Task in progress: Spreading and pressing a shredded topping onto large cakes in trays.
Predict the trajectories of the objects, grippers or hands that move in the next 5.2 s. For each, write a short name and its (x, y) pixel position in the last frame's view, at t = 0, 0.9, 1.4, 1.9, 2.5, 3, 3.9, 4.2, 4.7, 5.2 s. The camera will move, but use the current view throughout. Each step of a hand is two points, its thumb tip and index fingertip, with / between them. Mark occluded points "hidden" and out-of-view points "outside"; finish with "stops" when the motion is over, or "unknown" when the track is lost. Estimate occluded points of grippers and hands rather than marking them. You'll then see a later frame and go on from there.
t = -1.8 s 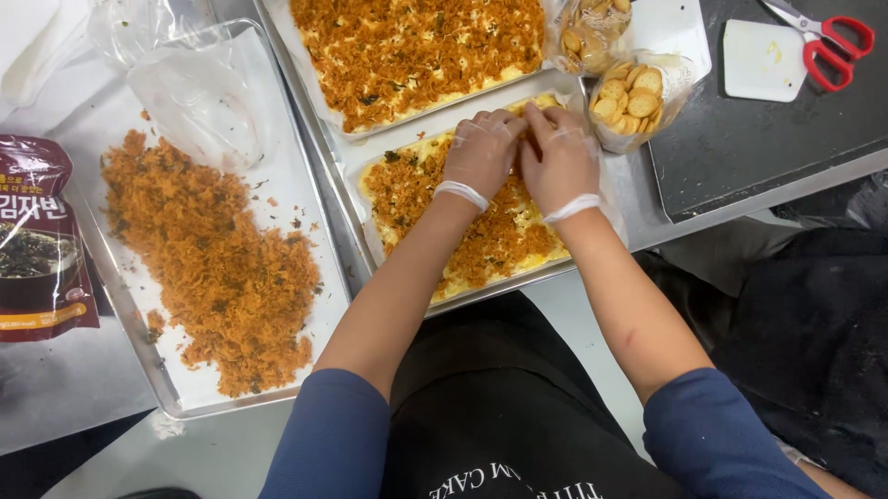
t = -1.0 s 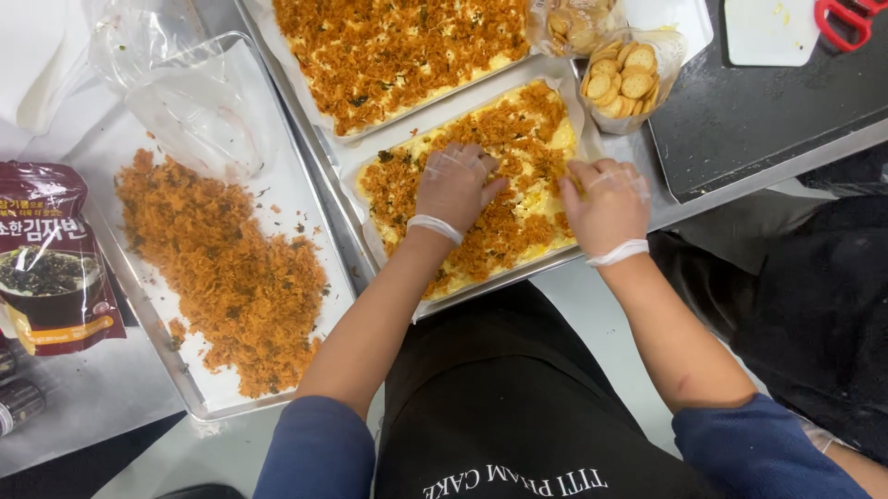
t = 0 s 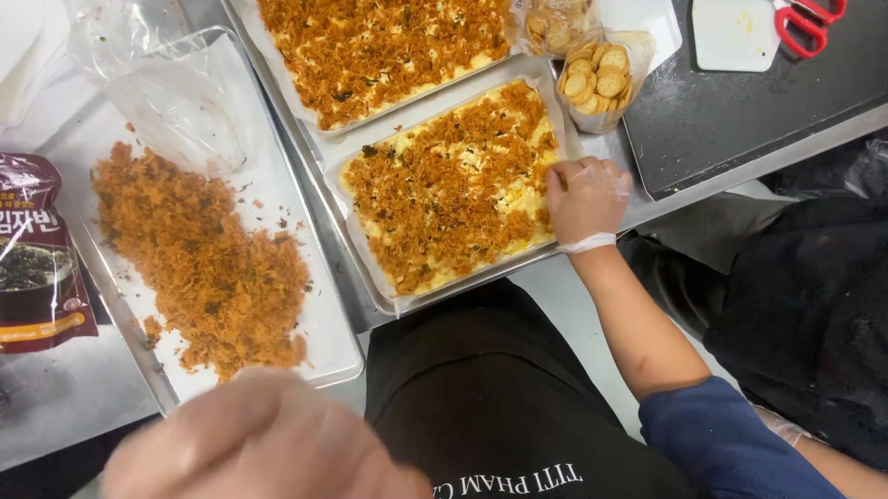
handful of orange shredded topping: hidden hidden hidden hidden hidden hidden (248, 311) (239, 315) (207, 322) (240, 333)
left hand: (452, 325)/(445, 340) (426, 309)/(427, 294) (517, 262)/(513, 232) (517, 219)/(513, 206) (519, 208)/(517, 203) (530, 263)/(525, 227) (266, 336)/(219, 320) (244, 318)/(233, 302) (232, 336)/(196, 305) (208, 358)/(168, 330)
right hand: (548, 175)/(555, 169) (508, 175)/(510, 166) (538, 243)/(538, 231) (551, 211)/(560, 205) (559, 219)/(575, 203) (543, 235)/(543, 220) (274, 279)/(272, 268) (269, 314)/(235, 280) (218, 325)/(210, 310) (238, 347)/(231, 326)

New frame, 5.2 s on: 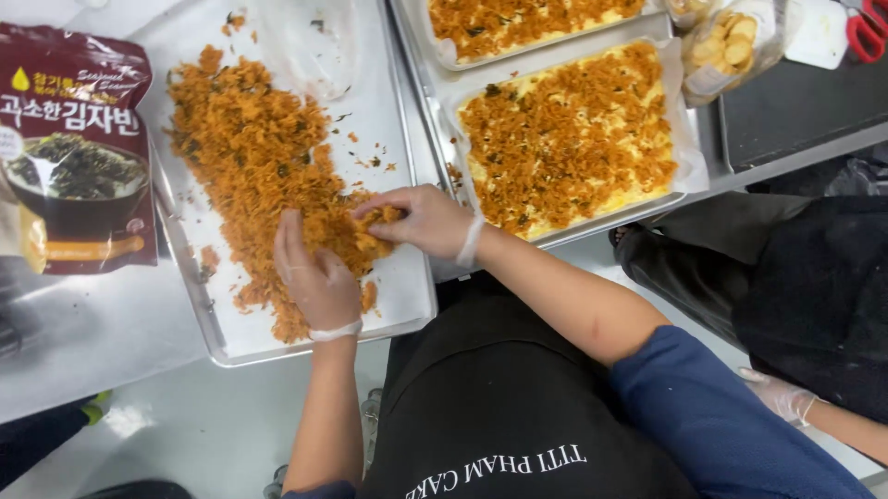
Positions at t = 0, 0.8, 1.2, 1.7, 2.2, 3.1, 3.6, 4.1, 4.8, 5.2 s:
handful of orange shredded topping: (383, 215) (670, 140) (684, 138) (678, 131) hidden hidden hidden hidden hidden hidden
left hand: (321, 252)/(293, 211) (613, 186)/(612, 176) (612, 115)/(641, 81) (601, 201)/(604, 191) (613, 137)/(608, 81) (623, 94)/(639, 47) (589, 106)/(589, 79) (656, 108)/(648, 104) (661, 99)/(650, 103) (633, 82)/(643, 58)
right hand: (370, 234)/(356, 217) (657, 150)/(652, 148) (673, 149)/(670, 131) (669, 147)/(667, 134) (681, 98)/(682, 95) (657, 66)/(656, 62) (686, 79)/(689, 78) (677, 105)/(678, 105) (666, 103)/(668, 106) (671, 99)/(674, 80)

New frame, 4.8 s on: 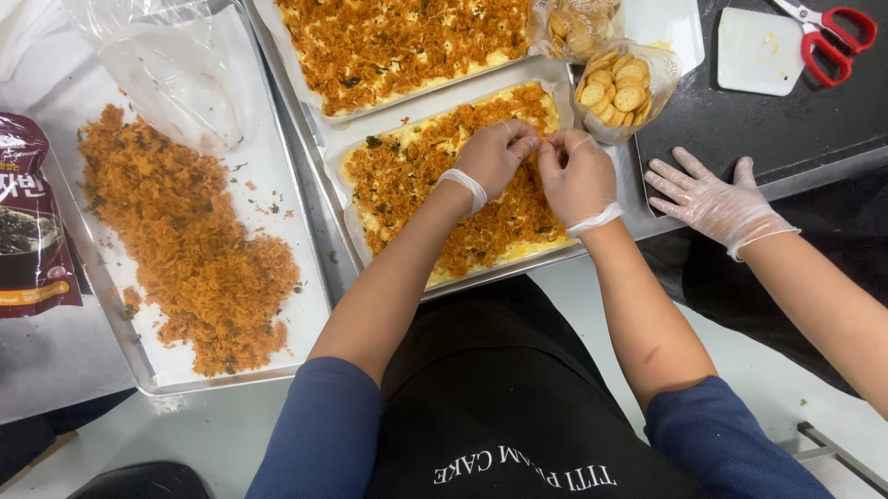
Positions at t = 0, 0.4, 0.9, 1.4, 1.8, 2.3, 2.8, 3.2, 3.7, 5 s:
left hand: (537, 142)/(535, 142) (516, 122)/(526, 97) (488, 183)/(480, 130) (493, 182)/(492, 152) (471, 157)/(465, 125) (401, 168)/(389, 146) (371, 185)/(361, 164) (397, 186)/(388, 164) (467, 262)/(466, 248) unknown
right hand: (543, 146)/(550, 147) (551, 140)/(556, 119) (537, 166)/(539, 159) (504, 166)/(502, 134) (515, 194)/(496, 179) (483, 134)/(480, 113) (406, 163)/(406, 149) (433, 145)/(430, 136) (537, 214)/(539, 209) (515, 189)/(524, 184)

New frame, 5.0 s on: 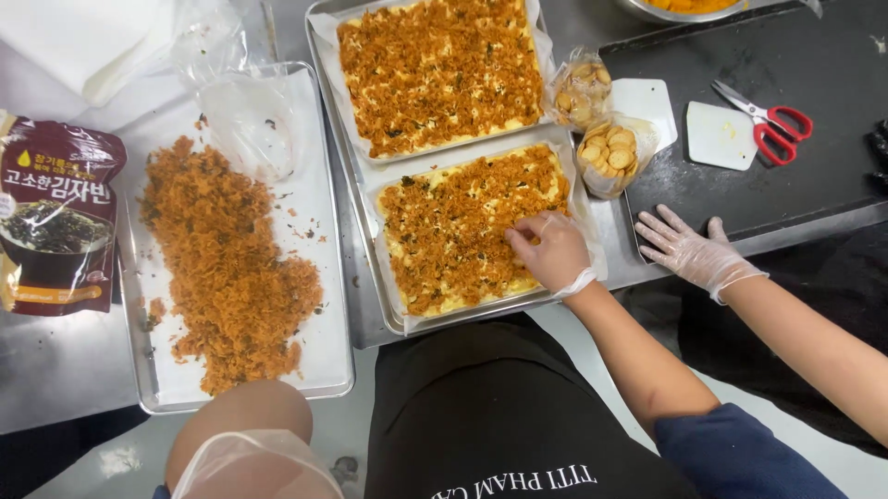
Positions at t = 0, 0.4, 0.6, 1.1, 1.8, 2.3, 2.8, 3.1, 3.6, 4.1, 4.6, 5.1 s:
right hand: (510, 234)/(517, 231) (536, 196)/(541, 195) (553, 178)/(560, 176) (532, 190)/(527, 164) (574, 216)/(574, 200) (543, 212)/(543, 196) (536, 203)/(539, 189) (542, 193)/(544, 187) (537, 170)/(541, 160) (516, 168)/(515, 144) (463, 184)/(444, 165) (429, 180)/(430, 177)

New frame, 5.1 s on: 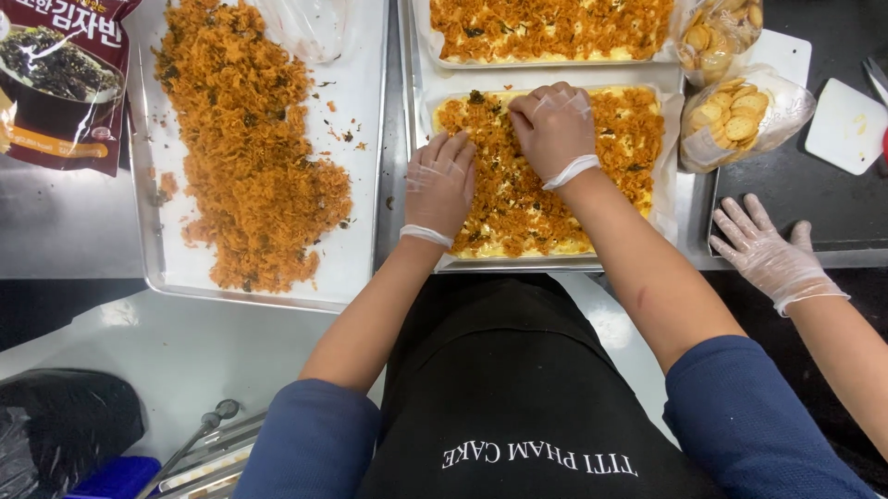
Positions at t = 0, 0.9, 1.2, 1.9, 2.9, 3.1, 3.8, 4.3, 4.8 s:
left hand: (471, 165)/(468, 145) (463, 250)/(462, 243) (459, 221)/(458, 202) (451, 236)/(445, 229) (489, 124)/(496, 108) (501, 218)/(484, 210) (487, 236)/(486, 222) (510, 239)/(513, 219) (546, 227)/(553, 208)
right hand: (515, 113)/(516, 110) (495, 248)/(495, 241) (492, 209)/(495, 201) (505, 248)/(494, 235) (521, 109)/(523, 102) (516, 99)/(519, 96) (502, 235)/(504, 227) (563, 251)/(562, 239) (569, 224)/(573, 222)

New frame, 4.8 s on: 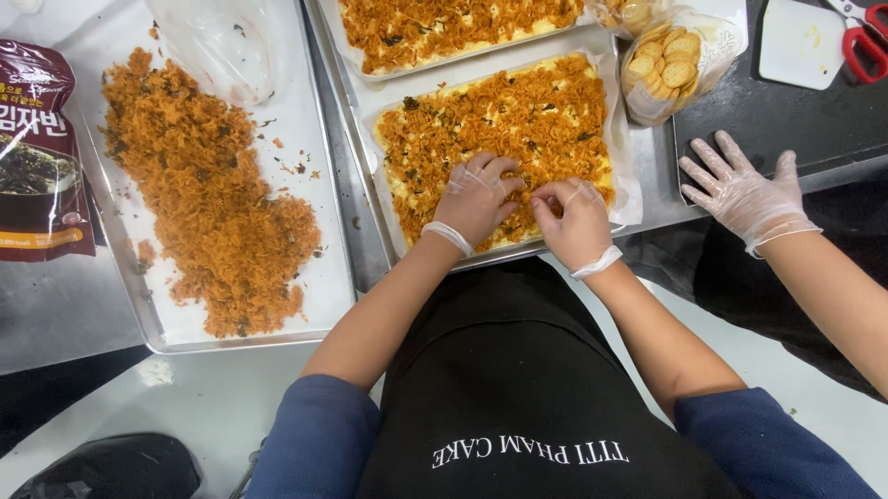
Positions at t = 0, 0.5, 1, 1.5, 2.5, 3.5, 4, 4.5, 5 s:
left hand: (515, 209)/(519, 188) (513, 223)/(513, 194) (510, 195)/(493, 149) (487, 153)/(468, 101) (530, 208)/(528, 183) (498, 229)/(493, 200) (442, 243)/(442, 226) (444, 248)/(444, 234) (445, 250)/(445, 237)
right hand: (536, 201)/(539, 199) (570, 193)/(573, 192) (511, 96)/(514, 96) (502, 128)/(496, 118) (565, 182)/(567, 172) (598, 187)/(600, 178) (615, 159)/(621, 161) (593, 115)/(609, 97) (575, 79)/(570, 66)

